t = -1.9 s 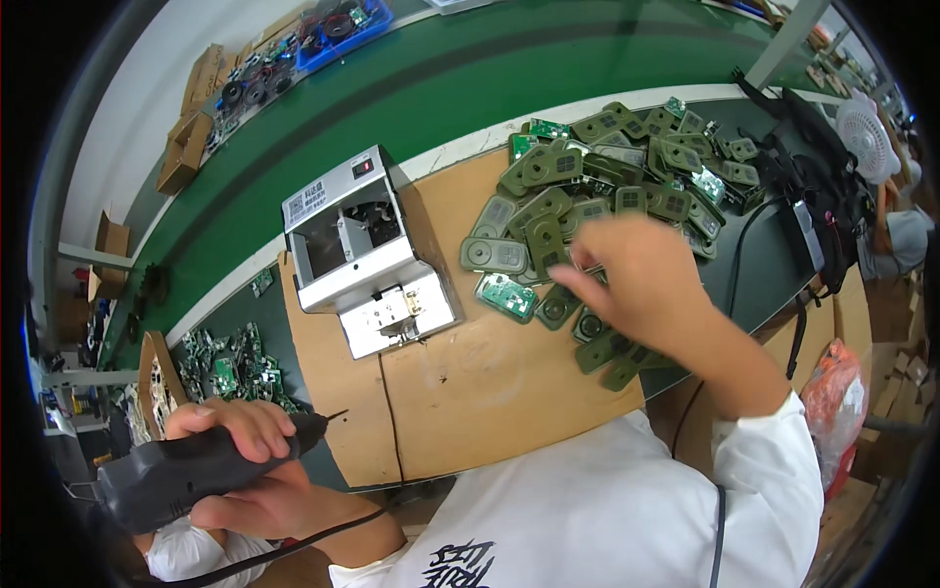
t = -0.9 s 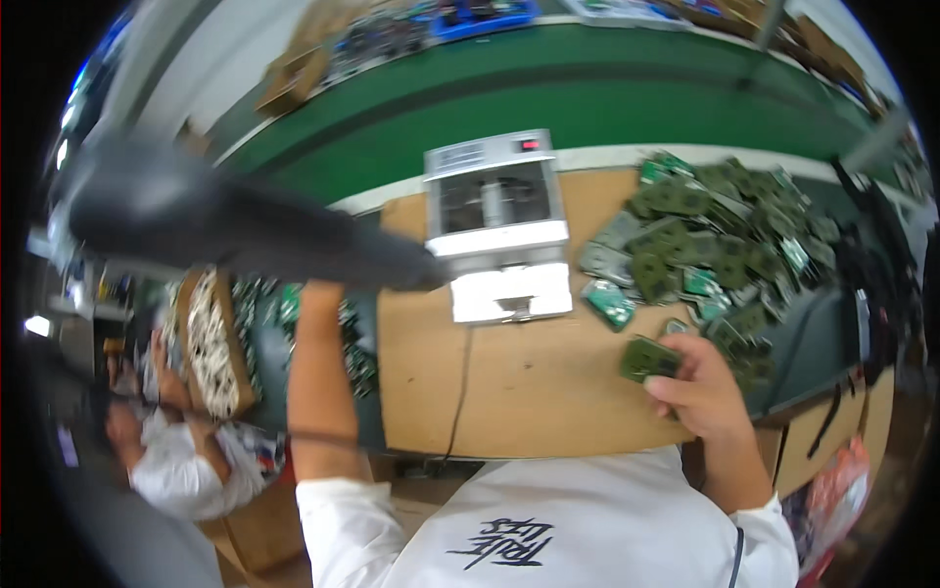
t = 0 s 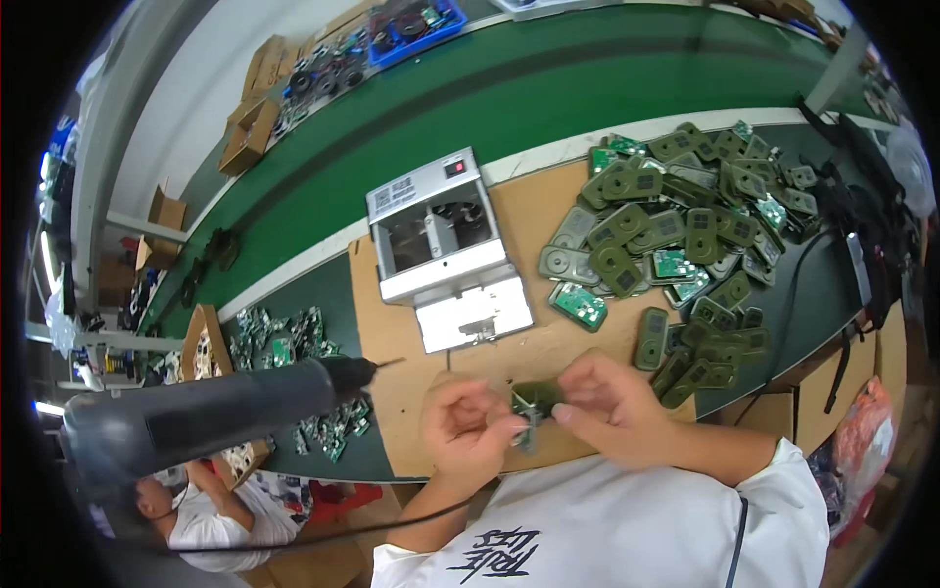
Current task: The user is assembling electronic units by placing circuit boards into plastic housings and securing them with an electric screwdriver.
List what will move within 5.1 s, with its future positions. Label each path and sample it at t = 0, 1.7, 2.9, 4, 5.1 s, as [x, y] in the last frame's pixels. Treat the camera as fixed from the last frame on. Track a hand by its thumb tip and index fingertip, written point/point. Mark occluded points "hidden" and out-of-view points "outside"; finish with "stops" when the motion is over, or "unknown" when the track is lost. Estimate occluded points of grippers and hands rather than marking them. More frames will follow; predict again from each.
black electric screwdriver: [213, 415] [183, 359] [394, 541] [303, 484] [210, 296]
olive plastic housing: [538, 397] [616, 400] [579, 404] [614, 237] [550, 224]
green circuit board: [526, 422] [619, 404] [580, 413] hidden [545, 220]
left hand: [527, 418]/[480, 385] [157, 424]/[189, 383] [525, 559]/[485, 535] [274, 574]/[326, 454] [320, 427]/[311, 420]
right hand: [563, 413]/[558, 390] [619, 365]/[598, 369] [599, 350]/[548, 395] [604, 269]/[622, 184] [674, 339]/[690, 300]

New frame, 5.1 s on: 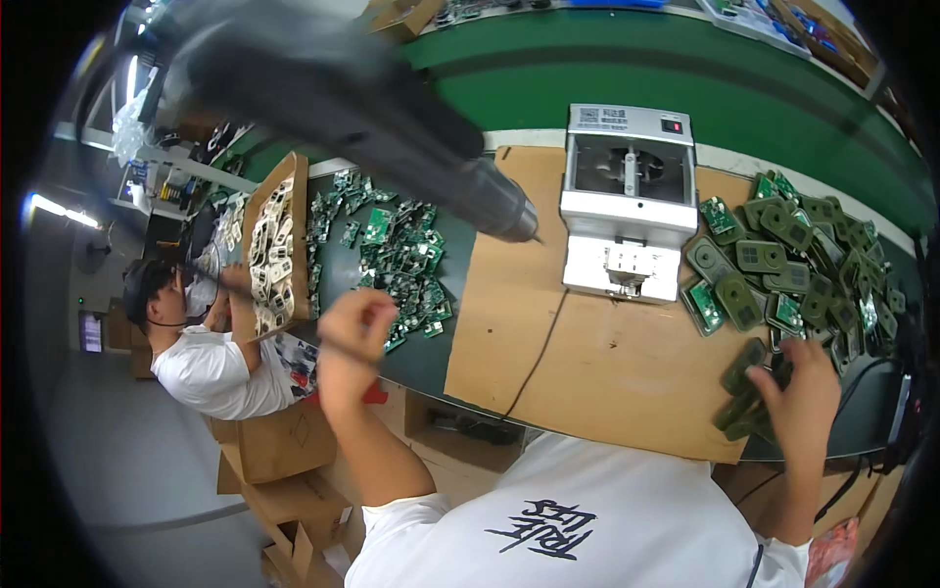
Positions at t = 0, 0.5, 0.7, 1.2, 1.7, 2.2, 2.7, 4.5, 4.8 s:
black electric screwdriver: [360, 125] [360, 125] [360, 125] [360, 125] [360, 125] [360, 125] [360, 125] [318, 150] [497, 134]
olive plastic housing: [746, 366] [722, 370] [723, 376] [648, 382] [652, 403] [659, 389] [663, 371] [664, 377] [699, 390]
green circuit board: hidden [381, 334] [429, 329] [608, 383] [639, 399] [647, 391] [656, 377] [656, 378] [692, 394]
left hand: [390, 314]/[384, 303] [413, 327]/[407, 314] [429, 315]/[422, 310] [604, 390]/[586, 375] [624, 413]/[623, 412] [621, 406]/[620, 406] [640, 394]/[645, 355] [288, 219]/[335, 144] [528, 422]/[731, 271]
right hand: [760, 374]/[786, 346] [723, 378]/[745, 354] [748, 359]/[742, 342] [674, 360]/[639, 353] [695, 354]/[634, 393] [678, 363]/[642, 369] [664, 415]/[679, 351] [704, 355]/[669, 359] [721, 370]/[681, 372]

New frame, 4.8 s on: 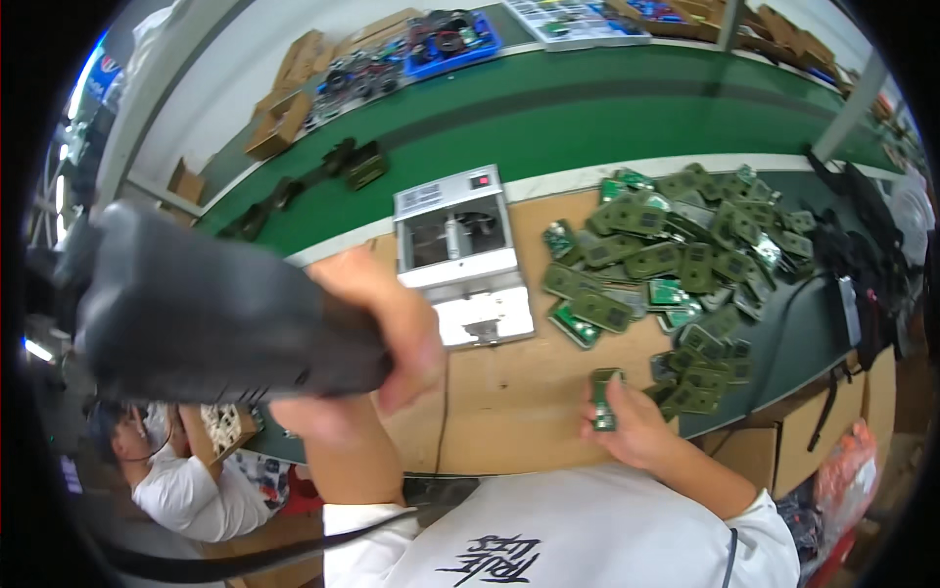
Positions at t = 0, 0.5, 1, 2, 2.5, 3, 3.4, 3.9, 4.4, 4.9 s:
black electric screwdriver: [235, 320] [359, 309] [385, 488] [338, 450] [171, 388] stops
olive plastic housing: [605, 398] [581, 390] [554, 401] [591, 299] [541, 193] stops
green circuit board: [604, 404] [582, 396] [554, 409] [548, 262] [542, 189] stops
olive plastic housing: hidden hidden hidden hidden [683, 367] [607, 370] [555, 382] [540, 393] [542, 409] [548, 422]
green circuit board: hidden hidden hidden hidden hidden [349, 416] [342, 411] [550, 426] [543, 427] [543, 432]
left hand: [318, 466]/[415, 335] [385, 366]/[441, 298] [509, 517]/[506, 451] [354, 521]/[432, 370] [279, 371]/[274, 353] [369, 427]/[347, 406] [359, 412]/[349, 402] [522, 433]/[535, 413] [521, 431]/[527, 413] [543, 445]/[536, 407]
right hand: [612, 376]/[576, 391] [602, 343]/[558, 390] [582, 347]/[533, 404] [587, 319]/[608, 274] [688, 367]/[698, 349] [620, 330]/[580, 340] [565, 352]/[532, 367] [550, 373]/[544, 394] [546, 414]/[528, 392] [562, 440]/[551, 405]

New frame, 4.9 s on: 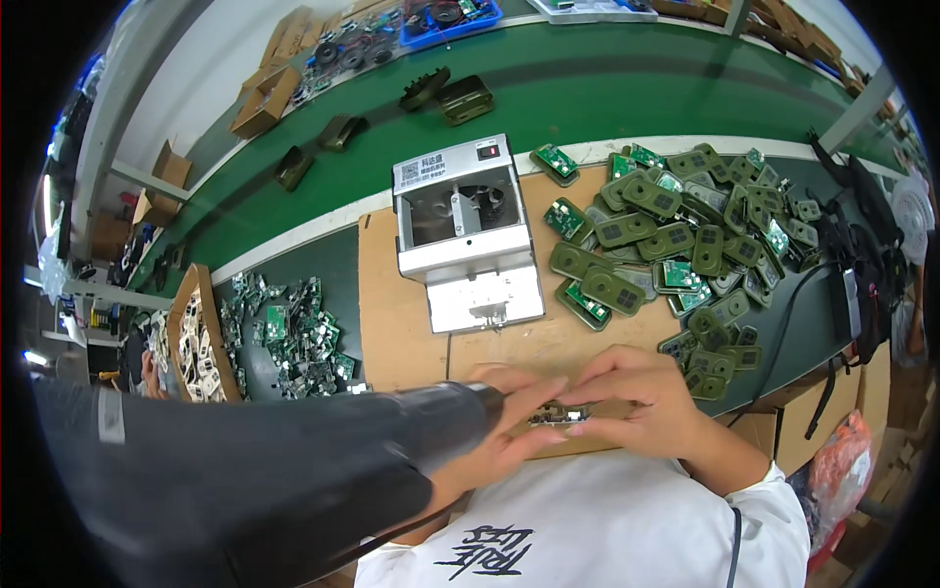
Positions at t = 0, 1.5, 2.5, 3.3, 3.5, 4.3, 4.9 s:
black electric screwdriver: [264, 470] [178, 413] [365, 510] [458, 508] [467, 500] [292, 487] [289, 478]
olive plastic housing: [566, 407] [615, 370] [594, 386] [604, 386] [611, 380] [555, 107] [629, 107]
green circuit board: [560, 417] [619, 377] [595, 392] [602, 390] [609, 385] [554, 104] [633, 110]
left hand: [558, 430]/[553, 391] [288, 462]/[212, 369] outside/[457, 482] outside/[561, 462] [515, 582]/[568, 456] [332, 544]/[340, 437] [342, 525]/[337, 422]
right hand: [581, 427]/[570, 390] [614, 334]/[610, 336] [595, 334]/[543, 381] [603, 342]/[549, 388] [606, 339]/[555, 381] [541, 121]/[567, 91] [554, 227]/[580, 197]

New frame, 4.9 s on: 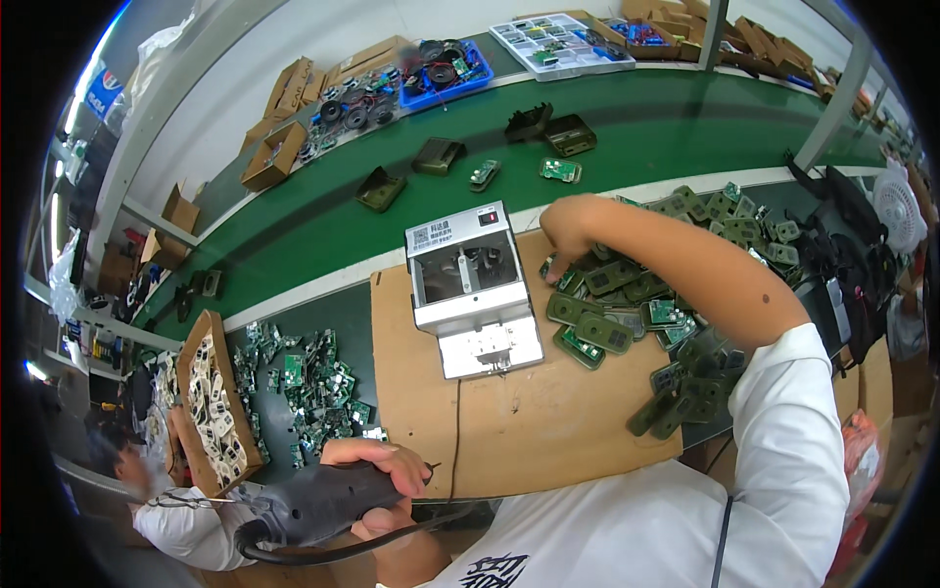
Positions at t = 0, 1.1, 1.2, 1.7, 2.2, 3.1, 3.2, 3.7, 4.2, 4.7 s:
black electric screwdriver: [323, 500] [338, 482] [334, 491] [317, 488] [266, 406] [256, 297] stops
olive plastic housing: [561, 273] [608, 197] stops
olive plastic housing: hidden hidden hidden hidden [694, 349] [535, 412] [534, 412] [544, 426] [560, 450] [571, 433]
green circuit board: hidden hidden hidden hidden hidden [494, 448] [517, 449] [547, 433] [563, 457] [578, 440]
olive housing with circuit board: [573, 310] [578, 291] [573, 283] [507, 256] [427, 225] stops
left hand: [376, 536]/[370, 450] [382, 505]/[378, 424] [390, 517]/[373, 433] [371, 504]/[350, 436] [300, 428]/[295, 322] [454, 447]/[446, 437] [483, 452]/[475, 444] [534, 438]/[523, 424] [553, 469]/[543, 436] [441, 443]/[418, 411]
right hand: [554, 278]/[576, 248] [591, 313]/[585, 283] [592, 298]/[588, 265] [491, 188]/[491, 139] [707, 356]/[720, 334] [551, 407]/[543, 409] [549, 408]/[541, 409] [562, 438]/[551, 403] [569, 470]/[556, 432] [583, 417]/[570, 408]

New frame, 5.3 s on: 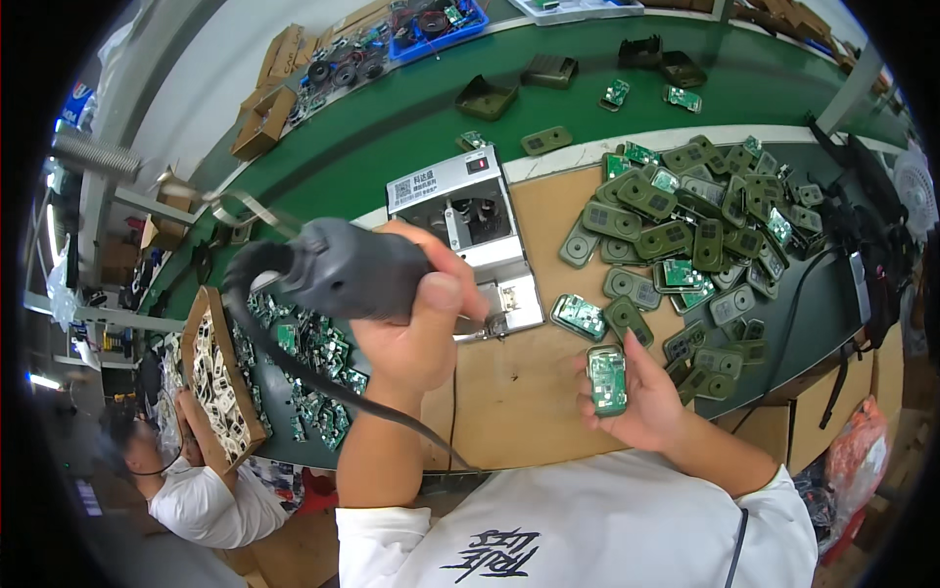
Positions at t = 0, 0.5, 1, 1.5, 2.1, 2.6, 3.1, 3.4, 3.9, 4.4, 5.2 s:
black electric screwdriver: [367, 275] [389, 513] [426, 509] [406, 505] [274, 425] [334, 398] [438, 504] [327, 489] [340, 362] [390, 493] hidden
olive plastic housing: [607, 379] [595, 382] [587, 390] [573, 377] [601, 377] [590, 392] [570, 402] [571, 399] [588, 385] [584, 387] [592, 408]
green circuit board: [608, 382] [597, 391] [589, 398] [574, 384] [597, 392] [591, 400] [572, 410] [572, 405] [587, 390] [585, 390] [596, 419]
left hand: [449, 281]/[442, 265] outside/[451, 508] [547, 520]/[516, 491] outside/[460, 503] [246, 476]/[310, 374] [354, 455]/[436, 342] [501, 558]/[463, 508] [365, 564]/[403, 422] [333, 426]/[421, 305] outside/[444, 471] unknown
right hand: [633, 328]/[579, 360] [629, 324]/[568, 377] [618, 337]/[562, 390] [594, 324]/[543, 372] [591, 354]/[581, 368] [610, 346]/[569, 386] [589, 351]/[545, 402] [596, 343]/[552, 391] [608, 334]/[566, 375] [565, 390]/[559, 390] [585, 439]/[565, 421]

